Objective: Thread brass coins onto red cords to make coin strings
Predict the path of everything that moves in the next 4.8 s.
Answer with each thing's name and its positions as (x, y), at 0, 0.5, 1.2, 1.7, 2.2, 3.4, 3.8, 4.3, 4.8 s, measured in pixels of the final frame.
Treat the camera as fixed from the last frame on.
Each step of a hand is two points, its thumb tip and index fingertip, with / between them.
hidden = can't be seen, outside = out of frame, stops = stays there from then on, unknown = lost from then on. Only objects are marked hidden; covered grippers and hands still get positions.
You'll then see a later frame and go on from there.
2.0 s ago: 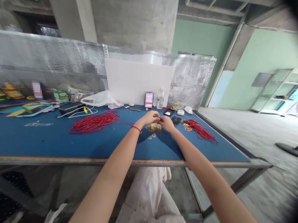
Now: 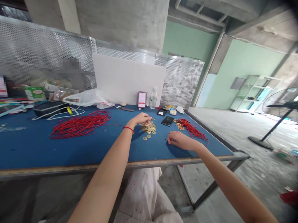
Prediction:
red cord: (166, 140) (165, 138) (165, 132) (166, 137) (162, 136) (162, 111) (160, 115) (159, 117) (150, 119)
left hand: (154, 119)/(149, 121) (153, 122)/(150, 123) (158, 123)/(159, 121) (156, 118)/(155, 119) (154, 115)/(152, 117) (154, 110)/(152, 116) (146, 112)/(145, 116) (145, 114)/(145, 118) (135, 117)/(132, 115)
right hand: (168, 141)/(170, 143) (166, 140)/(167, 138) (162, 123)/(162, 125) (165, 137)/(165, 140) (164, 138)/(164, 141) (177, 109)/(172, 110) (180, 113)/(181, 114) unknown

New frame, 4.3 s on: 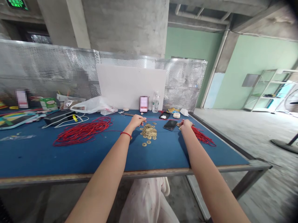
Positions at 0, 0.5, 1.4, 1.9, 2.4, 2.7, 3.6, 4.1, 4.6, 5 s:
red cord: (161, 121) (151, 123) (161, 118) (163, 118) (162, 118) (157, 123) (156, 123) stops
left hand: (145, 118)/(146, 122) (136, 122)/(133, 120) (163, 118)/(161, 121) (156, 120)/(155, 122) (154, 120)/(153, 121) (154, 121)/(154, 123) (158, 123)/(154, 126) (154, 122)/(153, 124) stops

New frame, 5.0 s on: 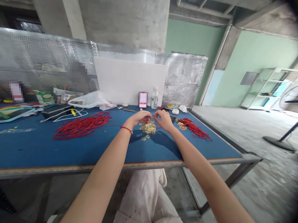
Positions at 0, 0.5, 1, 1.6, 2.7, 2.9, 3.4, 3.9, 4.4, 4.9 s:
left hand: (152, 116)/(150, 118) (152, 118)/(151, 120) (154, 117)/(152, 118) (155, 116)/(152, 118) (154, 115)/(152, 117) (154, 116)/(152, 117) (153, 111)/(152, 112) (151, 110)/(150, 111) (147, 109)/(146, 111) unknown
right hand: (154, 117)/(154, 117) (154, 114)/(154, 116) (154, 113)/(155, 115) (154, 113)/(154, 116) (154, 116)/(154, 117) (154, 116)/(155, 118) (154, 116)/(154, 117) (153, 115)/(153, 116) (154, 117)/(149, 114) (157, 110)/(155, 112)

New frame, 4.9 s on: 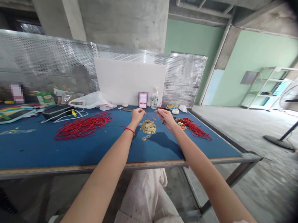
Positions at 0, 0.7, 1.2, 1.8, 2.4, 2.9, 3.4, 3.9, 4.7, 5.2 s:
red cord: (151, 113) (153, 119) (153, 119) (155, 117) (156, 119) (158, 120) (156, 119) (155, 122) (156, 119) (157, 117)
right hand: (157, 110)/(155, 112) (153, 120)/(153, 124) (153, 121)/(154, 125) (156, 116)/(156, 116) (156, 118)/(157, 119) (168, 111)/(169, 112) (158, 112)/(160, 107) (153, 117)/(152, 118) (156, 117)/(156, 121) (158, 112)/(163, 118)

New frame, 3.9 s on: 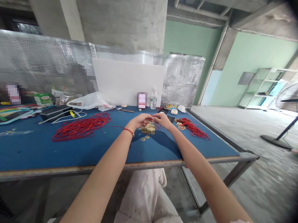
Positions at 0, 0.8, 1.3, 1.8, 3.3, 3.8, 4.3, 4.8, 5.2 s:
red cord: (154, 122) (155, 119) (156, 118) (157, 117) (155, 118) (155, 118) (153, 125) (147, 125) (147, 123)
left hand: (153, 118)/(151, 119) (158, 118)/(152, 121) (156, 118)/(152, 121) (151, 113)/(150, 115) (154, 117)/(152, 118) (151, 119)/(148, 120) (144, 123)/(144, 123) (146, 127)/(145, 126) (149, 123)/(147, 123)
right hand: (152, 118)/(151, 119) (154, 118)/(155, 122) (157, 112)/(162, 119) (162, 108)/(168, 114) (158, 113)/(161, 120) (160, 113)/(163, 120) (158, 122)/(157, 119) (150, 131)/(150, 130) (151, 131)/(152, 129)

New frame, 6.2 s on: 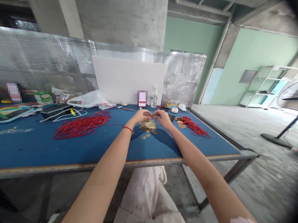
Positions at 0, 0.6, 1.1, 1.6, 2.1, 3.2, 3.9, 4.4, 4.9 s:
red cord: (152, 118) (152, 119) (153, 119) (153, 119) (152, 120) (152, 120) (156, 119) (158, 124) (157, 117)
brass coin: (153, 116) (153, 116) (154, 116) (153, 116) (152, 117) (152, 116) (153, 111) (151, 108) (153, 110)
left hand: (151, 119)/(152, 117) (151, 120)/(153, 117) (152, 118)/(152, 117) (153, 118)/(152, 117) (153, 120)/(151, 119) (153, 117)/(150, 117) (153, 113)/(151, 111) (151, 110)/(149, 108) (153, 111)/(151, 110)
right hand: (154, 117)/(153, 115) (155, 117)/(153, 116) (155, 118)/(153, 117) (154, 117)/(153, 116) (154, 117)/(152, 116) (153, 118)/(153, 121) (172, 101)/(173, 105) (173, 106)/(176, 104) (163, 107)/(163, 107)

